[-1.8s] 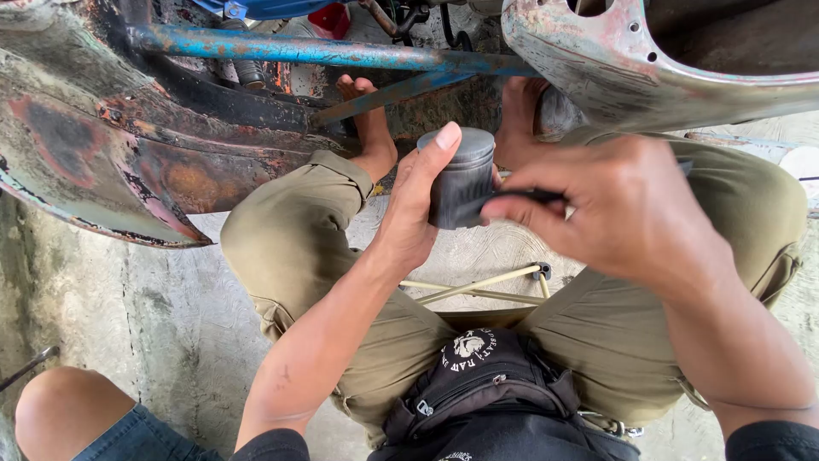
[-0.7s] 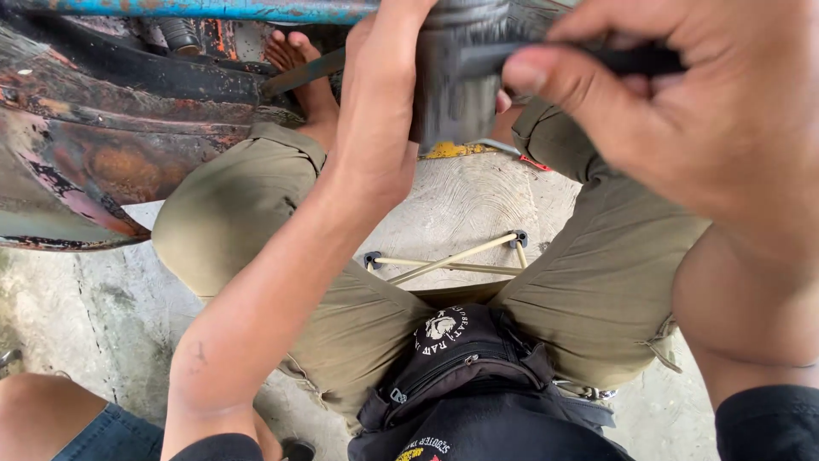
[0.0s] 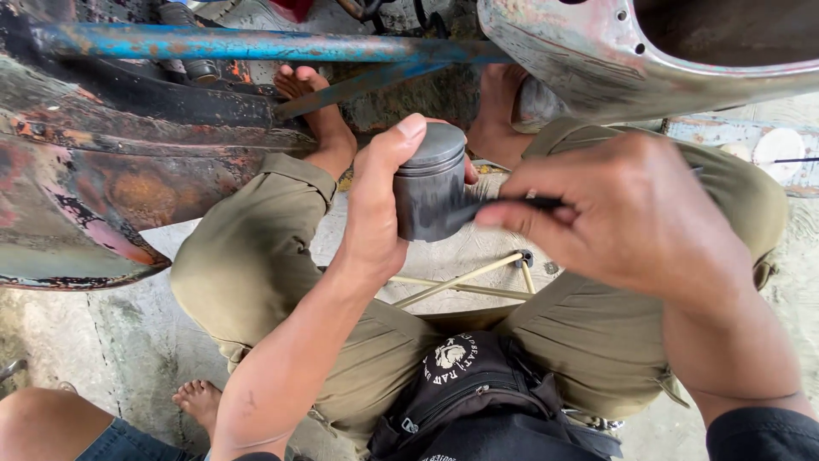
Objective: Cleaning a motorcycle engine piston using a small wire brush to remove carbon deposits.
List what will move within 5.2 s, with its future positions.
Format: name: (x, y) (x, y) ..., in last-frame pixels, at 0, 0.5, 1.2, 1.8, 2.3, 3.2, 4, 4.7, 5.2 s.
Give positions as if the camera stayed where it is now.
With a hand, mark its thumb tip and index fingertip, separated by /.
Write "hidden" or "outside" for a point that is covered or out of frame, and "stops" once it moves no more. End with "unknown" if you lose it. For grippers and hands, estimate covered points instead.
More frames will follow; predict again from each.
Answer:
grey metal engine piston: (431, 183) (439, 188) (440, 187) (425, 180) (415, 176) (419, 174) (433, 176) (442, 174) (445, 175)
small black wire brush: (537, 204) (545, 179) (545, 184) (540, 200) (547, 188) (549, 190) (536, 220) (551, 199) (539, 217)
left hand: (415, 125)/(460, 150) (427, 135)/(468, 149) (425, 134)/(471, 145) (396, 127)/(460, 137) (377, 126)/(447, 128) (382, 128)/(450, 128) (406, 128)/(462, 131) (419, 126)/(468, 132) (423, 126)/(472, 135)
right hand: (482, 221)/(520, 218) (502, 193)/(518, 176) (501, 205)/(523, 192) (496, 218)/(513, 211) (502, 203)/(517, 197) (507, 206)/(533, 204) (491, 241)/(512, 227) (505, 219)/(525, 209) (495, 233)/(513, 228)

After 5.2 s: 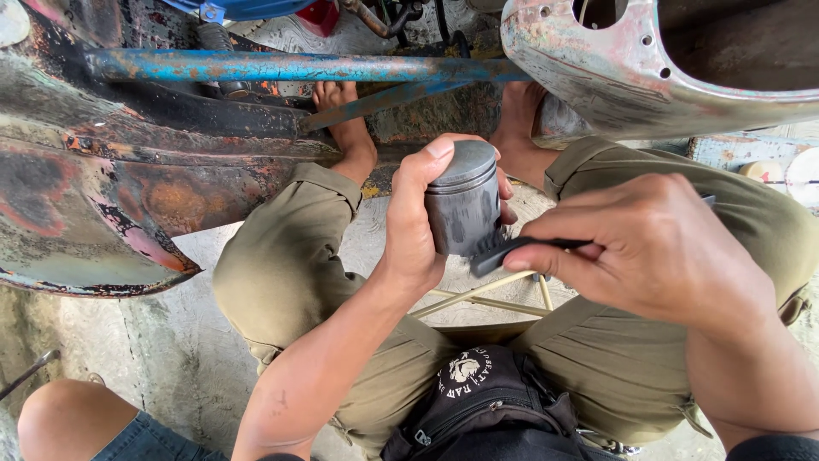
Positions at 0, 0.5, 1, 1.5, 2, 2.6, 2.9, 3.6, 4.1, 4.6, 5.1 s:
grey metal engine piston: (465, 199) (461, 198) (472, 199) (473, 202) (480, 217) (476, 223) (477, 227) (473, 221) (496, 210) (484, 190) (498, 191)
small black wire brush: (558, 243) (581, 205) (557, 253) (582, 212) (564, 244) (600, 217) (608, 209) (606, 204) (638, 198) (600, 212) (565, 233)
left hand: (444, 152)/(492, 160) (441, 148)/(489, 159) (458, 156)/(497, 162) (457, 157)/(499, 163) (466, 168)/(519, 184) (460, 175)/(522, 190) (466, 185)/(525, 197) (462, 180)/(511, 188) (529, 248)/(528, 167) (524, 225)/(495, 146) (532, 234)/(484, 151)
right hand: (513, 258)/(531, 253) (535, 216)/(558, 199) (510, 269)/(531, 259) (533, 231)/(552, 214) (523, 266)/(528, 249) (550, 235)/(566, 232) (561, 221)/(579, 223) (555, 220)/(575, 216) (588, 212)/(599, 204) (554, 216)/(572, 212) (520, 239)/(539, 230)

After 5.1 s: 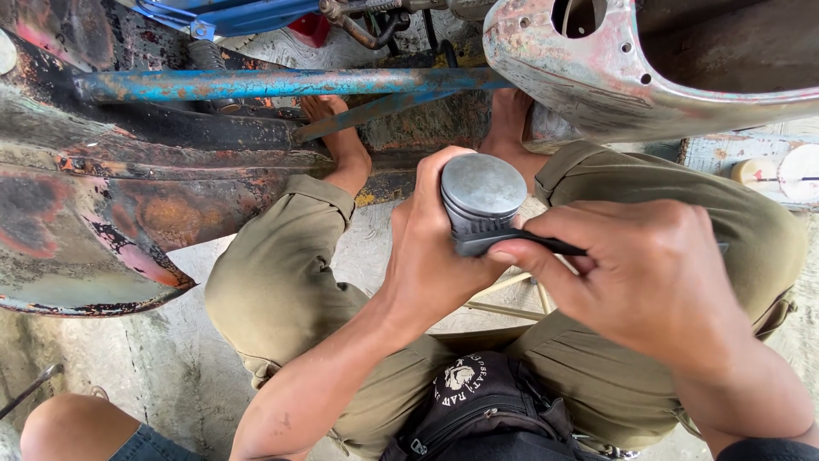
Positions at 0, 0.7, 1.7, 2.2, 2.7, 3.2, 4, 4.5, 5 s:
grey metal engine piston: (482, 201) (467, 203) (474, 201) (468, 201) (478, 193) (456, 203) (460, 200) (462, 200) (465, 209)
small black wire brush: (548, 242) (600, 206) (590, 204) (582, 202) (549, 215) (614, 168) (576, 197) (586, 192) (603, 189)
left hand: (516, 243)/(467, 161) (506, 231)/(472, 163) (511, 227)/(479, 170) (508, 225)/(476, 171) (510, 220)/(463, 171) (503, 233)/(474, 167) (502, 235)/(480, 173) (504, 229)/(480, 170) (512, 242)/(488, 177)
right hand: (504, 249)/(522, 238) (551, 225)/(568, 200) (536, 214)/(556, 197) (533, 212)/(552, 197) (499, 218)/(519, 204) (556, 176)/(577, 158) (517, 219)/(532, 196) (527, 214)/(540, 192) (548, 207)/(560, 185)

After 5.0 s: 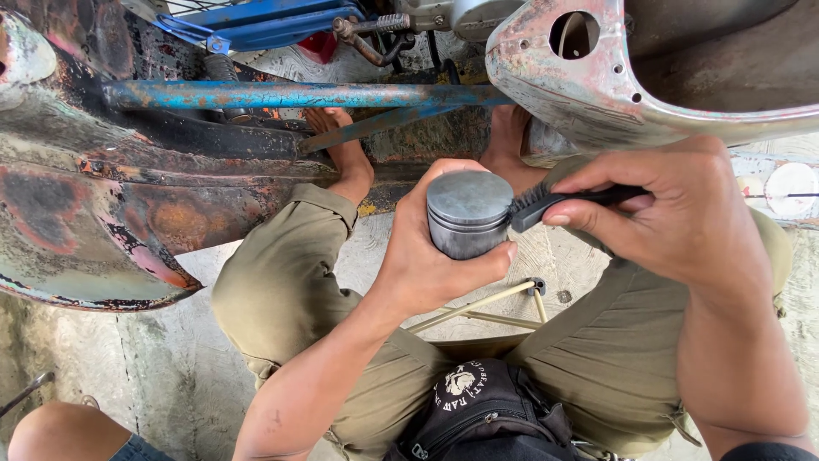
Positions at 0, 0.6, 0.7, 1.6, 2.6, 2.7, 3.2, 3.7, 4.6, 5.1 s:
small black wire brush: (596, 196) (579, 214) (595, 198) (589, 214) (579, 224) (584, 221) (572, 231) (584, 218) (576, 235) (596, 217)
left hand: (513, 245)/(490, 184) (511, 247)/(490, 184) (511, 249)/(490, 184) (495, 248)/(479, 182) (508, 256)/(485, 183) (500, 255)/(487, 187) (512, 260)/(486, 187) (504, 259)/(487, 196) (505, 267)/(497, 199) (508, 264)/(498, 205)
right hand: (545, 213)/(557, 193) (531, 234)/(543, 209) (545, 217)/(560, 196) (546, 235)/(558, 210) (536, 242)/(549, 224) (539, 240)/(553, 221) (524, 250)/(535, 237) (539, 236)/(553, 221) (529, 254)/(540, 241) (549, 237)/(559, 222)

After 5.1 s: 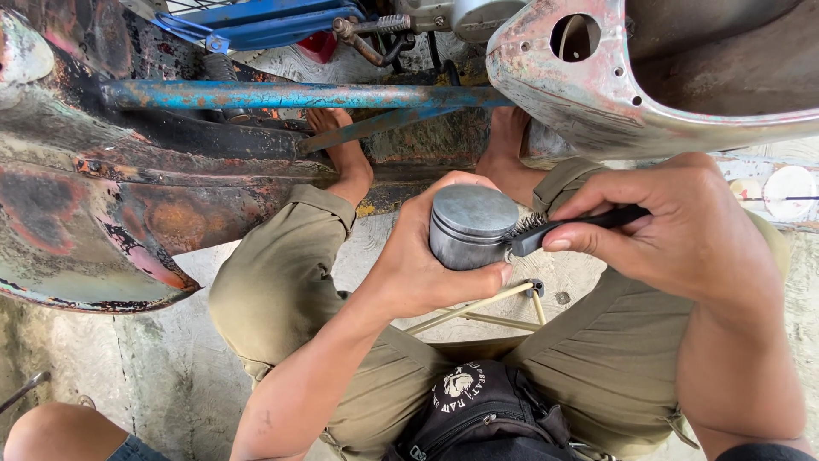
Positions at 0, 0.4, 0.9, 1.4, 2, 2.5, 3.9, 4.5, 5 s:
grey metal engine piston: (472, 225) (471, 226) (473, 227) (467, 224) (472, 228) (473, 233) (469, 206) (469, 218) (477, 259)
small black wire brush: (596, 220) (589, 225) (583, 231) (594, 219) (584, 228) (601, 223) (566, 245) (581, 244) (593, 199)
left hand: (508, 267)/(499, 208) (509, 266)/(498, 207) (504, 266)/(496, 204) (505, 267)/(495, 207) (511, 267)/(496, 207) (507, 279)/(504, 215) (510, 232)/(460, 174) (511, 245)/(472, 182) (511, 309)/(516, 233)
right hand: (549, 239)/(559, 224) (539, 243)/(552, 230) (533, 249)/(547, 238) (547, 234)/(557, 220) (536, 247)/(550, 234) (552, 242)/(564, 227) (503, 235)/(549, 230) (515, 249)/(547, 236) (536, 209)/(561, 201)

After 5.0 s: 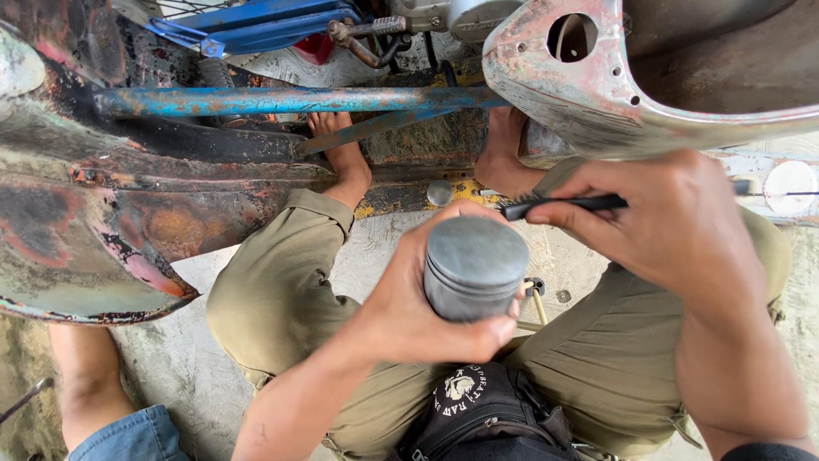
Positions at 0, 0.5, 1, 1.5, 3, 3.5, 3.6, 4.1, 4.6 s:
grey metal engine piston: (475, 266) (455, 253) (448, 247) (461, 248) (478, 260) (486, 269) (485, 271) (479, 269) (493, 277)
small black wire brush: (591, 202) (592, 217) (578, 214) (565, 232) (592, 245) (589, 269) (590, 270) (589, 257) (583, 280)
left hand: (510, 317)/(513, 240) (497, 296)/(486, 224) (477, 262)/(475, 196) (446, 217)/(483, 202) (491, 236)/(508, 226) (502, 257)/(509, 236) (501, 259)/(508, 238) (501, 254)/(508, 237) (519, 273)/(521, 249)
right hand: (534, 213)/(559, 204) (540, 237)/(552, 214) (529, 229)/(559, 209) (520, 246)/(549, 218) (551, 267)/(561, 240) (548, 304)/(547, 273) (551, 303)/(550, 272) (549, 286)/(562, 269) (545, 314)/(555, 296)

